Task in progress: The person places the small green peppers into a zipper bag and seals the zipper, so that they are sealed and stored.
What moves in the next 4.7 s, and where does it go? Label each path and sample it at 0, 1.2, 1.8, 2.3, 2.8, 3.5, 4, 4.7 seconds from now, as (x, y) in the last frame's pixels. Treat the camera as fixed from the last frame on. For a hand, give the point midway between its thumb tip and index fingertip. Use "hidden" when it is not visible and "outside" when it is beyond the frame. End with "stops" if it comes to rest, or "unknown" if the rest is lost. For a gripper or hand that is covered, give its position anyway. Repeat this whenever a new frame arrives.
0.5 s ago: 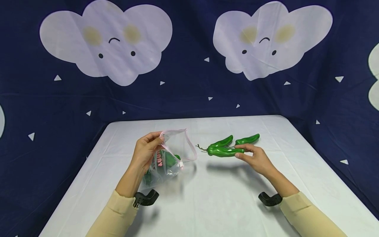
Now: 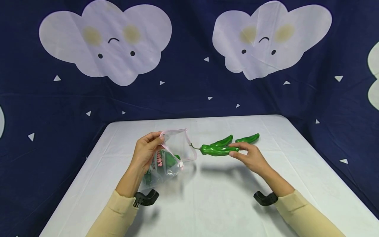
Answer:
small green pepper: (218, 151) (193, 152) (187, 152) (182, 150) (175, 149) (171, 149) stops
right hand: (230, 150) (203, 150) (195, 149) (187, 149) (180, 148) (178, 149) (192, 145) (213, 142)

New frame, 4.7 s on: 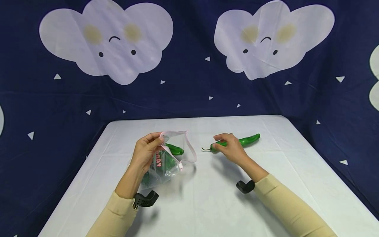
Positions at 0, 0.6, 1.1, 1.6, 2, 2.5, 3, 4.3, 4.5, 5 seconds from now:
small green pepper: (220, 145) (220, 145) (221, 144) (221, 144) (220, 145) (219, 145) (223, 147) (212, 146) (209, 146) (201, 144)
right hand: (214, 142) (223, 138) (225, 136) (226, 139) (226, 144) (227, 146) (230, 147) (223, 146) (221, 145) (212, 143)

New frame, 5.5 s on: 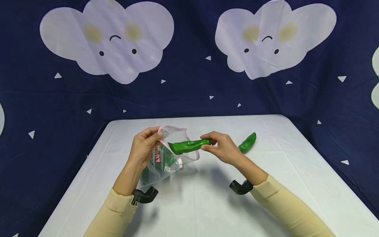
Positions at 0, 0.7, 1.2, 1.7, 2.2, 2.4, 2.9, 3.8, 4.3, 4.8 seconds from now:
small green pepper: (189, 146) (184, 148) (180, 149) (176, 149) (172, 156) (172, 157) (173, 157) hidden hidden hidden
right hand: (201, 143) (191, 146) (187, 146) (181, 145) (181, 145) (185, 144) (199, 142) (233, 136) (244, 135) (248, 133)

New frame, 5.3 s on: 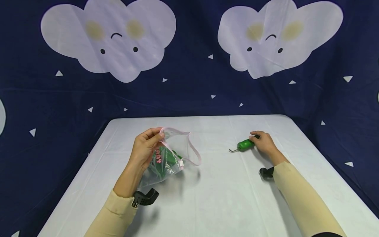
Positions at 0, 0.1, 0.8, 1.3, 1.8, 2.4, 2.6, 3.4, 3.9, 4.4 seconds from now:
small green pepper: (248, 144) (247, 144) (248, 143) (249, 144) (247, 142) (241, 142) (237, 143) (225, 155) (209, 155) (189, 152)
right hand: (251, 134) (252, 135) (255, 142) (257, 144) (257, 142) (250, 142) (248, 142) (235, 148) (219, 149) (199, 149)

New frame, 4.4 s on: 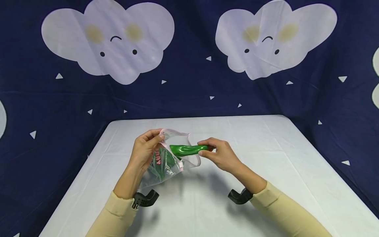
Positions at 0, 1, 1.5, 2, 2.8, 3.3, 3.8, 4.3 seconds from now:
clear zipper bag with pink seal: (166, 160) (167, 161) (166, 161) (167, 162) (164, 165) (164, 168) (166, 169) (167, 170)
small green pepper: (188, 150) (177, 153) (173, 159) hidden hidden hidden hidden hidden
left hand: (164, 133) (165, 134) (165, 134) (168, 136) (178, 141) (186, 148) (191, 154) (196, 161)
right hand: (198, 149) (180, 151) (176, 150) (187, 147) (205, 153) (209, 160) (212, 164) (212, 169)

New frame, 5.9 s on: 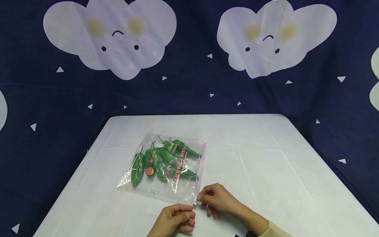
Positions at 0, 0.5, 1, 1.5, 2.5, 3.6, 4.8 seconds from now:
clear zipper bag with pink seal: (166, 167) (166, 167) (165, 166) (164, 166) (165, 165) (160, 163) (163, 156)
left hand: (192, 211) (194, 208) (192, 200) (192, 199) (189, 202) (186, 198) (191, 188)
right hand: (198, 201) (197, 200) (194, 197) (194, 198) (198, 180) (199, 146) (198, 130)

